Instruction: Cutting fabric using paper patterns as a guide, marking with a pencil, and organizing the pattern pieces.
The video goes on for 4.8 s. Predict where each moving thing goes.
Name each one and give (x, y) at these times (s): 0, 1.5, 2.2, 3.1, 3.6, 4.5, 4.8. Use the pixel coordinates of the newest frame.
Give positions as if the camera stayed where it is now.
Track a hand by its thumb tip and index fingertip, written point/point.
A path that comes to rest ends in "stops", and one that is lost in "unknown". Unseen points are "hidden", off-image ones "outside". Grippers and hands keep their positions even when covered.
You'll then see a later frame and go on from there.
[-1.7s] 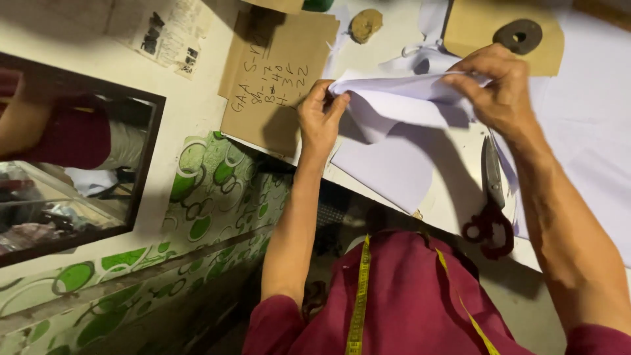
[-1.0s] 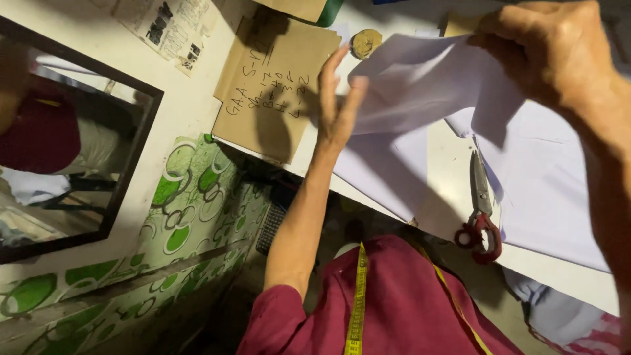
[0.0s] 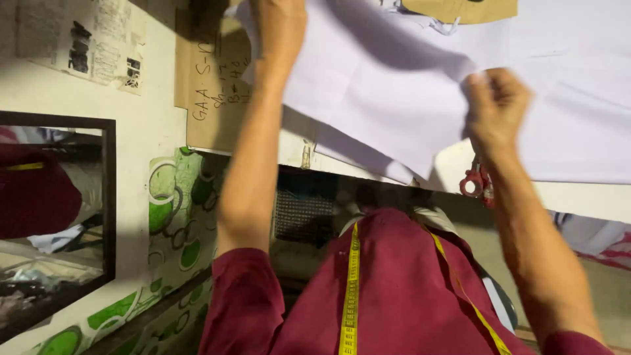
lavender cut fabric piece: (370, 84) (397, 82) (397, 82) (397, 82) hidden hidden hidden
lavender cut fabric piece: (355, 155) (399, 163) (416, 148) (395, 161) (382, 114) (380, 105) (382, 108)
left hand: (309, 15)/outside (388, 145)/(397, 144) (431, 129)/(409, 100) (327, 148)/(333, 143) (339, 79)/(327, 69) (329, 69)/(316, 67) (326, 65)/(312, 59)
right hand: (471, 76)/(473, 89) (420, 140)/(415, 118) (409, 122)/(408, 126) (457, 155)/(443, 149) (434, 114)/(448, 123) (435, 137)/(451, 148) (440, 143)/(460, 157)

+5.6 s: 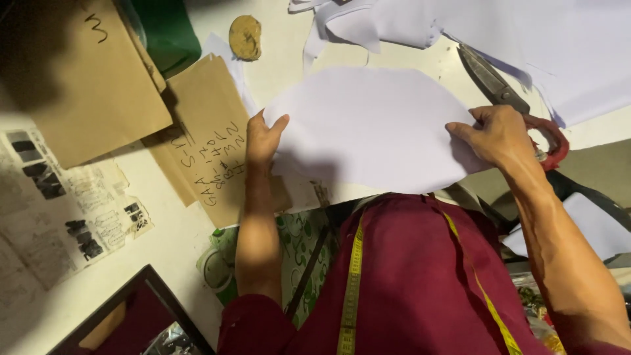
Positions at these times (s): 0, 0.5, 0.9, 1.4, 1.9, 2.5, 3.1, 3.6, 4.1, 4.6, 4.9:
lavender cut fabric piece: (367, 128) (368, 126) (373, 126) (381, 130) (376, 130) (380, 128) (360, 128) stops
red-handled tailor's scissors: (511, 104) (511, 104) (511, 104) (511, 104) (511, 104) (511, 104) (511, 104) (519, 104) (570, 159) (540, 185) (537, 179)
left hand: (286, 115)/(267, 109) (286, 114)/(279, 106) (289, 111)/(282, 109) (285, 120)/(258, 121) (285, 117)/(253, 119) (284, 113)/(282, 111) (287, 115)/(263, 106) (414, 123)/(386, 89) (427, 116)/(392, 96) stops
right hand: (449, 126)/(476, 143) (460, 122)/(482, 143) (456, 131)/(482, 143) (470, 157)/(475, 176) (469, 154)/(477, 174) (468, 152)/(483, 181) (488, 151)/(499, 162) (513, 146)/(548, 114) (575, 200)/(568, 177) (550, 219)/(538, 204) (541, 208)/(534, 192)

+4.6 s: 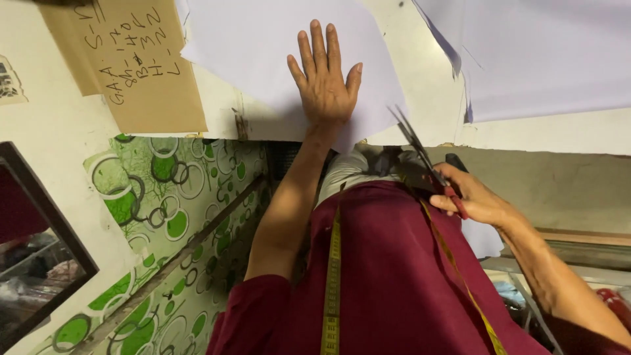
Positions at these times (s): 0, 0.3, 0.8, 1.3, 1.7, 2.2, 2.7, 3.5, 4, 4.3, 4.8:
red-handled tailor's scissors: (430, 166) (434, 160) (437, 161) (433, 157) (431, 156) (427, 150) (424, 145) (418, 135) (414, 127) (409, 117) (406, 110)
left hand: (361, 63)/(331, 28) (361, 63)/(330, 28) (391, 126)/(389, 120) (349, 82)/(325, 53) (348, 80)/(325, 51) stops
right hand: (431, 201)/(429, 187) (428, 190)/(431, 176) (436, 192)/(434, 175) (424, 189)/(432, 177) (418, 186)/(428, 176) (414, 183)/(429, 179) (408, 177)/(423, 173) (399, 169)/(416, 154) (394, 161)/(410, 151) (390, 151)/(412, 148) (388, 143)/(406, 134)

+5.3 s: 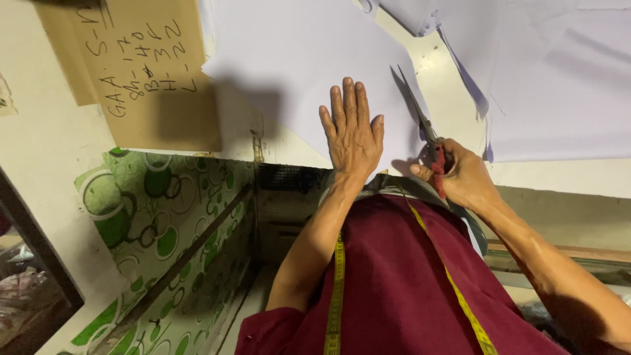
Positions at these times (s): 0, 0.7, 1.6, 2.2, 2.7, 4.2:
red-handled tailor's scissors: (431, 137) (429, 126) (428, 112) (430, 112) (428, 98) (487, 137)
left hand: (381, 115)/(359, 84) (381, 114)/(359, 84) (380, 114)/(358, 83) (380, 114)/(359, 84) (380, 114)/(358, 84) (362, 100)/(353, 69)
right hand: (419, 177)/(428, 164) (415, 164)/(429, 154) (410, 151)/(428, 140) (413, 148)/(431, 136) (415, 137)/(439, 133) (472, 173)/(493, 170)

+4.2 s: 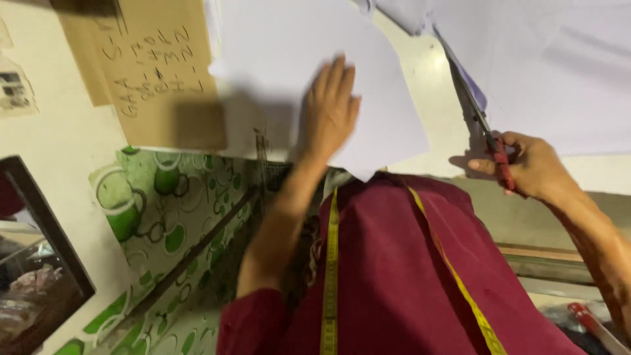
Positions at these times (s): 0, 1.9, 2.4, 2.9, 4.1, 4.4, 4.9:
red-handled tailor's scissors: (486, 128) (561, 91) stops
orange pencil: hidden hidden (503, 93) (511, 91) (462, 74) (460, 75) (405, 102)
left hand: (360, 93)/(351, 61) (433, 136)/(400, 109) (402, 138)/(413, 145) (413, 133)/(417, 138) (408, 129)/(401, 122) (361, 108)/(348, 99) (366, 118)/(357, 100)

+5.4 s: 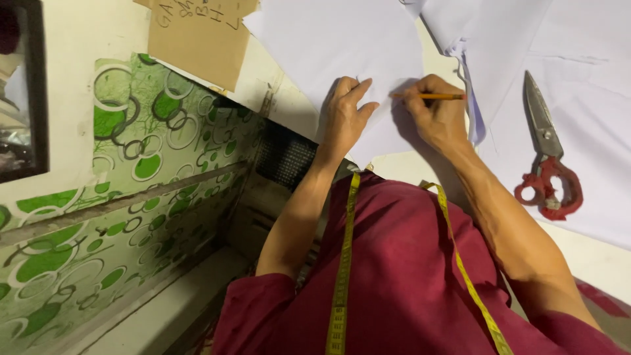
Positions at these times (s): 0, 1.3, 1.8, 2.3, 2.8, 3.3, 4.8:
orange pencil: (427, 96) (429, 123) (444, 107) (441, 115) stops
left hand: (377, 105)/(370, 81) (385, 109)/(370, 72) (391, 121)/(394, 111) (402, 131)/(405, 120) (410, 143)/(409, 140) stops
right hand: (407, 90)/(409, 95) (419, 137)/(432, 132) (413, 131)/(427, 121) (423, 134)/(421, 129) (425, 129)/(421, 125) (433, 129)/(424, 129) (430, 136)/(425, 122)

